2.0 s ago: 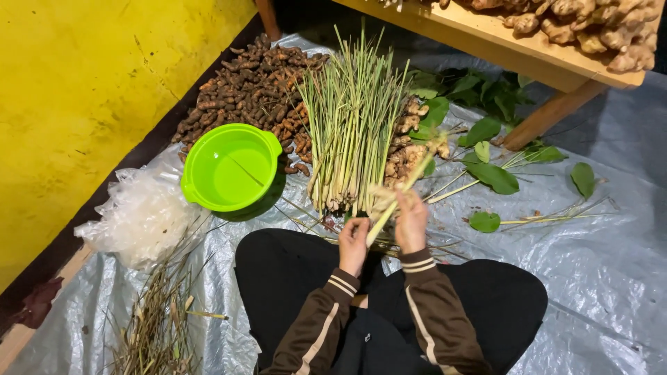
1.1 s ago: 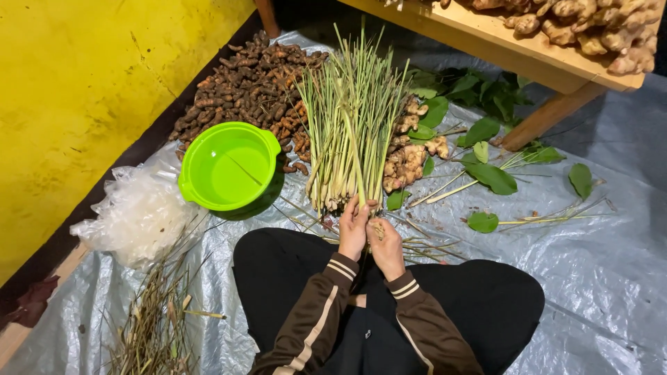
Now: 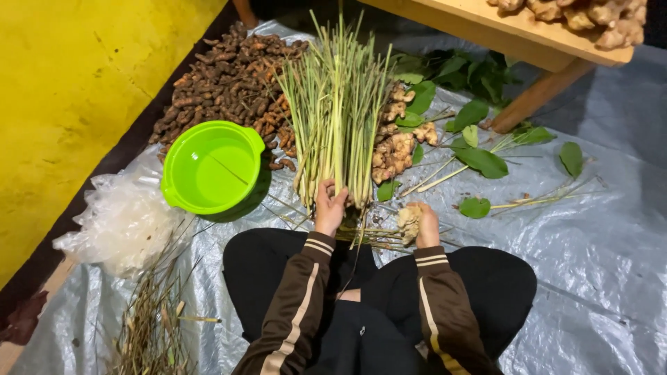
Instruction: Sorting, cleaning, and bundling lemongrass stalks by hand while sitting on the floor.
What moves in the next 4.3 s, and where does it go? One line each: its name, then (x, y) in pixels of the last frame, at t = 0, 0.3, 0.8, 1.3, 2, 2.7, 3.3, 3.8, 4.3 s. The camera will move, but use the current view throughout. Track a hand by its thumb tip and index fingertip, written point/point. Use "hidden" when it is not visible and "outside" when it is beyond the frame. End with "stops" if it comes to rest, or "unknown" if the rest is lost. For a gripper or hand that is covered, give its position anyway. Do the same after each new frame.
beige wiping rag: (409, 222) (416, 209) (415, 213) (419, 214) (405, 205) (382, 225) (370, 238) (366, 212) (364, 227)
single lemongrass stalk: (459, 171) (459, 171) (459, 171) (459, 171) (458, 175) (434, 143) (345, 158) (376, 143) (401, 159)
left hand: (344, 188)/(335, 182) (345, 186)/(335, 176) (356, 178)/(350, 157) (361, 185)/(358, 165) (373, 211)/(370, 196) (367, 215)/(365, 208) (362, 211)/(359, 205) (352, 210)/(358, 211) (359, 217)/(359, 216)
right hand: (423, 200)/(409, 203) (416, 191)/(425, 182) (417, 199)/(422, 201) (428, 196)/(431, 197) (400, 208)/(405, 191) (387, 199)/(381, 201) (360, 227)/(359, 224) (378, 210)/(374, 198) (361, 216)/(364, 209)

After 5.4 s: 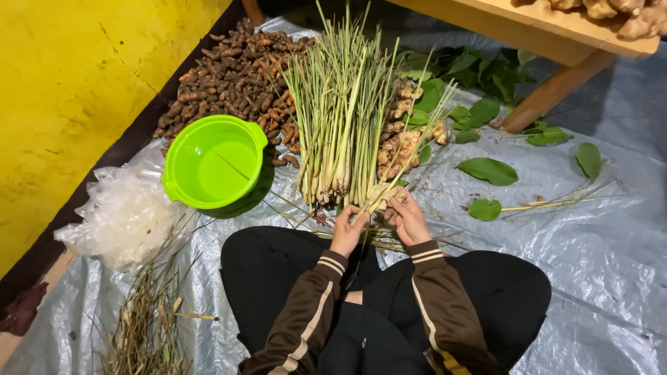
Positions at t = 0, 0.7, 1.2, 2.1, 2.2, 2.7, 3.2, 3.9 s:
beige wiping rag: (386, 199) (384, 204) (371, 216) (373, 223) (375, 220) (371, 223) (368, 216) (374, 209)
single lemongrass stalk: (412, 156) (424, 163) (411, 172) (359, 140) (357, 139) hidden hidden hidden
left hand: (368, 214)/(364, 214) (373, 216)/(368, 217) (356, 198)/(368, 199) (359, 188)/(369, 194) (361, 191)/(370, 192) (363, 190)/(368, 188) (345, 194)/(353, 186) (353, 206)/(355, 202)
right hand: (393, 200)/(395, 191) (395, 197)/(394, 200) (371, 210)/(369, 208) (359, 226)/(359, 218) (361, 221)/(361, 215) (376, 209)/(373, 209) (369, 202)/(370, 211) (373, 194)/(375, 195)

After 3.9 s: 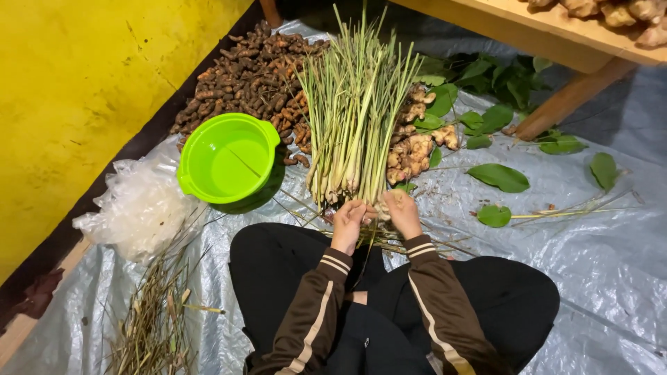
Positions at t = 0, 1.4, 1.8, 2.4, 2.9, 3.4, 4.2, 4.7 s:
beige wiping rag: (382, 210) (434, 211) (419, 231) (419, 221) (392, 225) (386, 223) stops
left hand: (362, 206)/(364, 202) (359, 232)/(367, 228) (359, 219)/(366, 211) (382, 224)/(383, 224) (335, 217)/(337, 218) (332, 214)/(333, 217) (363, 228)/(362, 223) (338, 215)/(335, 217)
right hand: (382, 195)/(384, 196) (437, 195)/(439, 195) (410, 212)/(416, 220) (423, 202)/(429, 202) (395, 215)/(403, 212) (402, 214)/(406, 213) (372, 221)/(371, 218) (376, 217)/(374, 215)

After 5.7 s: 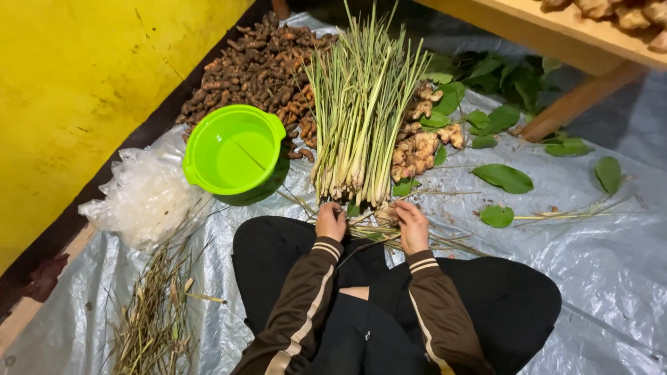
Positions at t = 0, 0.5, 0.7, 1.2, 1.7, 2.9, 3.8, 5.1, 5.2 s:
small bunch of lemongrass stalks: hidden (359, 113) (361, 117) (358, 116) (362, 116) (335, 139) (324, 202) (316, 241) (321, 238)
left hand: (343, 214)/(339, 209) (365, 175)/(347, 152) (359, 172)/(346, 151) (350, 165)/(344, 158) (361, 163)/(359, 158) (388, 198)/(391, 196) (408, 240)/(405, 227) (387, 217)/(375, 213) (387, 211)/(377, 208)
right hand: (398, 208)/(397, 200) (395, 207)/(394, 196) (394, 208)/(393, 197) (393, 208)/(390, 197) (388, 205)/(386, 197) (406, 197)/(392, 189) (412, 180)/(414, 184) (386, 209)/(392, 174) (389, 199)/(399, 172)

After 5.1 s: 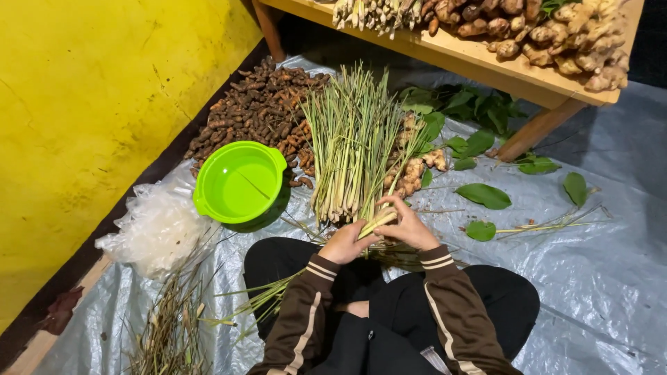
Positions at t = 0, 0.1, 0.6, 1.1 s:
small bunch of lemongrass stalks: (313, 266) (318, 263) (320, 260) (335, 244)
left hand: (377, 239)/(366, 236) (376, 234)/(367, 231) (371, 231)/(368, 222) (361, 203)/(341, 198)
right hand: (375, 232)/(378, 200) (378, 223)/(385, 198) (393, 214)/(393, 213) (360, 240)/(364, 250)

